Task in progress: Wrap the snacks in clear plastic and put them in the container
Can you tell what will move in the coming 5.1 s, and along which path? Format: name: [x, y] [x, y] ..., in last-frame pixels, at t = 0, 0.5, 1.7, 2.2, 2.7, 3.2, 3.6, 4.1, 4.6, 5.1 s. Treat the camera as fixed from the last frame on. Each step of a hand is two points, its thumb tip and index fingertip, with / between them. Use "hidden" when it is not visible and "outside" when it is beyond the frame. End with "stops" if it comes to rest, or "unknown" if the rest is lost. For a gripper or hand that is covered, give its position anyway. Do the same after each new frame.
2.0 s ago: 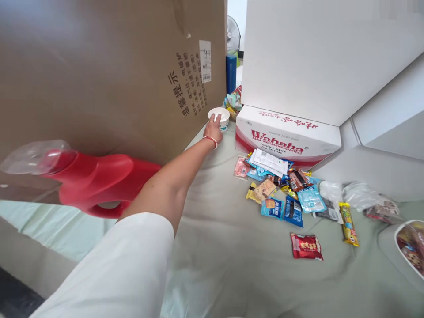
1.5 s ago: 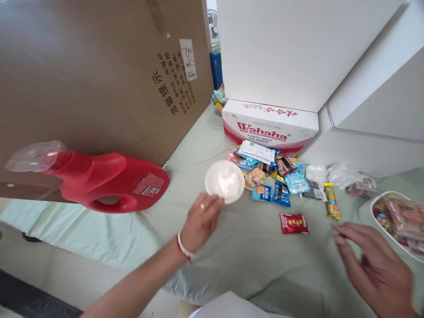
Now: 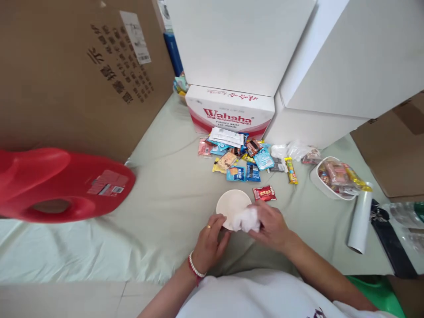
white paper cup: [233, 209] [241, 213] [360, 137] stops
crumpled wad of plastic wrap: [246, 220] [293, 147] [288, 146] stops
clear plastic bowl: [181, 92] [181, 92] [181, 92] [181, 92] [181, 92] [168, 169] [233, 182] [248, 172] [255, 212] [334, 210]
bunch of assorted snack packets: [180, 84] [180, 84] [180, 84] [180, 84] [179, 84] [166, 162] [231, 176] [244, 163] [247, 168] [247, 168]
left hand: [227, 229]/[232, 220] [235, 234]/[244, 235] unknown
right hand: [249, 224]/[248, 210] [312, 161]/[315, 153] [327, 188]/[325, 188] unknown

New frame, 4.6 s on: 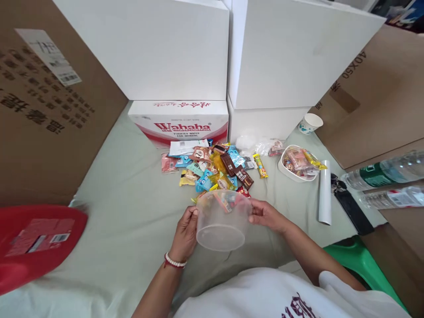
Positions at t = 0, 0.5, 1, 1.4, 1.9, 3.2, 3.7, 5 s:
clear plastic bowl: [222, 220] [298, 194] [291, 195] stops
clear plastic sheet: hidden hidden hidden [249, 146] [234, 184] [217, 235] [214, 227] [215, 229]
right hand: [247, 219]/[239, 208] [312, 219]/[306, 217] [269, 155]/[268, 156] [256, 146]/[255, 147] [241, 183]/[250, 180] [218, 234]/[219, 235] [215, 230]/[218, 231] [220, 224]/[223, 217]

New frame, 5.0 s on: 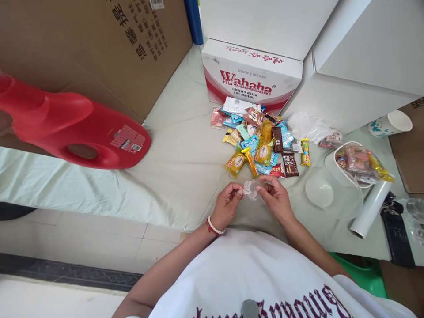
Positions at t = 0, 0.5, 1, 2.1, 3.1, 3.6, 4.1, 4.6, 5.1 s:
clear plastic sheet: [250, 189] [246, 190] [243, 184] [254, 190] [239, 206] [237, 205] [236, 204] [239, 194] [241, 196]
left hand: [244, 190]/[243, 193] [242, 184]/[239, 190] [217, 178]/[215, 183] [234, 196]/[234, 196] [214, 225]/[221, 218] [222, 180]/[222, 185] [220, 183]/[222, 189] [239, 188]/[230, 174] [229, 178]/[225, 183]
right hand: [257, 186]/[258, 182] [252, 188]/[249, 186] [278, 201]/[274, 202] [285, 185]/[281, 184] [247, 184]/[249, 187] [252, 194]/[250, 196] [251, 183]/[249, 185] [258, 179]/[257, 183] [259, 176]/[258, 181]

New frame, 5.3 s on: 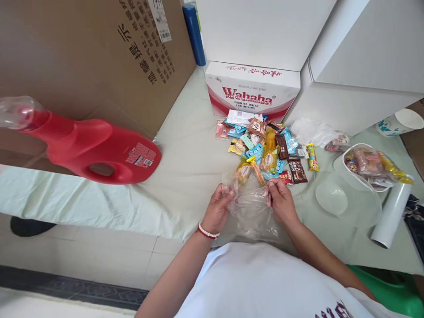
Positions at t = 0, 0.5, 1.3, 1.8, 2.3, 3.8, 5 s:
clear plastic sheet: [252, 208] [253, 218] [249, 211] [241, 211] [247, 210] [238, 227] [238, 218]
yellow snack packet: [269, 160] [269, 160] [269, 160] [269, 160] [269, 160] [244, 205] [236, 210]
left hand: [236, 192]/[227, 195] [226, 194]/[232, 196] [220, 208]/[216, 207] [195, 204]/[193, 201] [230, 212]/[229, 193] [224, 225]/[220, 203] [213, 255]/[224, 238]
right hand: [269, 181]/[269, 188] [278, 183]/[278, 189] [278, 179]/[278, 183] [273, 182]/[271, 183] [274, 218]/[275, 204] [253, 217]/[245, 201] [252, 259]/[247, 238]

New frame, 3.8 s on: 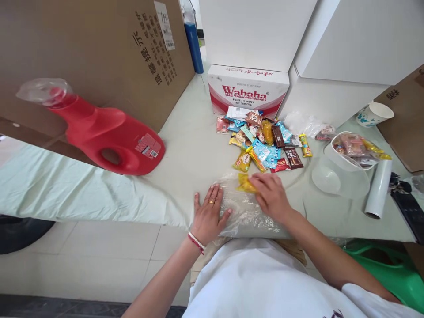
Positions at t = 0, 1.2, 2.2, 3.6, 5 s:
clear plastic sheet: [244, 206] [243, 198] [238, 186] [240, 181] [248, 186]
yellow snack packet: [248, 183] [240, 191] [240, 191] [240, 191] [249, 187]
left hand: [229, 209]/[224, 188] [221, 236]/[230, 217] [208, 190]/[206, 193] [230, 179]/[218, 163] [240, 184]/[233, 173]
right hand: [257, 194]/[249, 180] [259, 233]/[253, 214] [265, 183]/[264, 187] [231, 164]/[233, 160] [259, 187]/[262, 180]

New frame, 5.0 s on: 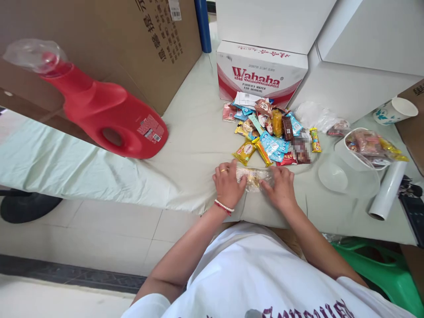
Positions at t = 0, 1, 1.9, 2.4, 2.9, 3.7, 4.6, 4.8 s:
clear plastic sheet: [254, 178] [393, 138] [391, 140] [385, 139] stops
yellow snack packet: [254, 179] [389, 139] [390, 141] [385, 139] stops
clear plastic sheet: hidden hidden hidden [316, 117] [300, 140] [265, 193] [273, 182] [272, 183]
right hand: [263, 179]/[267, 172] [365, 155]/[368, 144] [383, 154]/[376, 150] [321, 124]/[321, 125] unknown

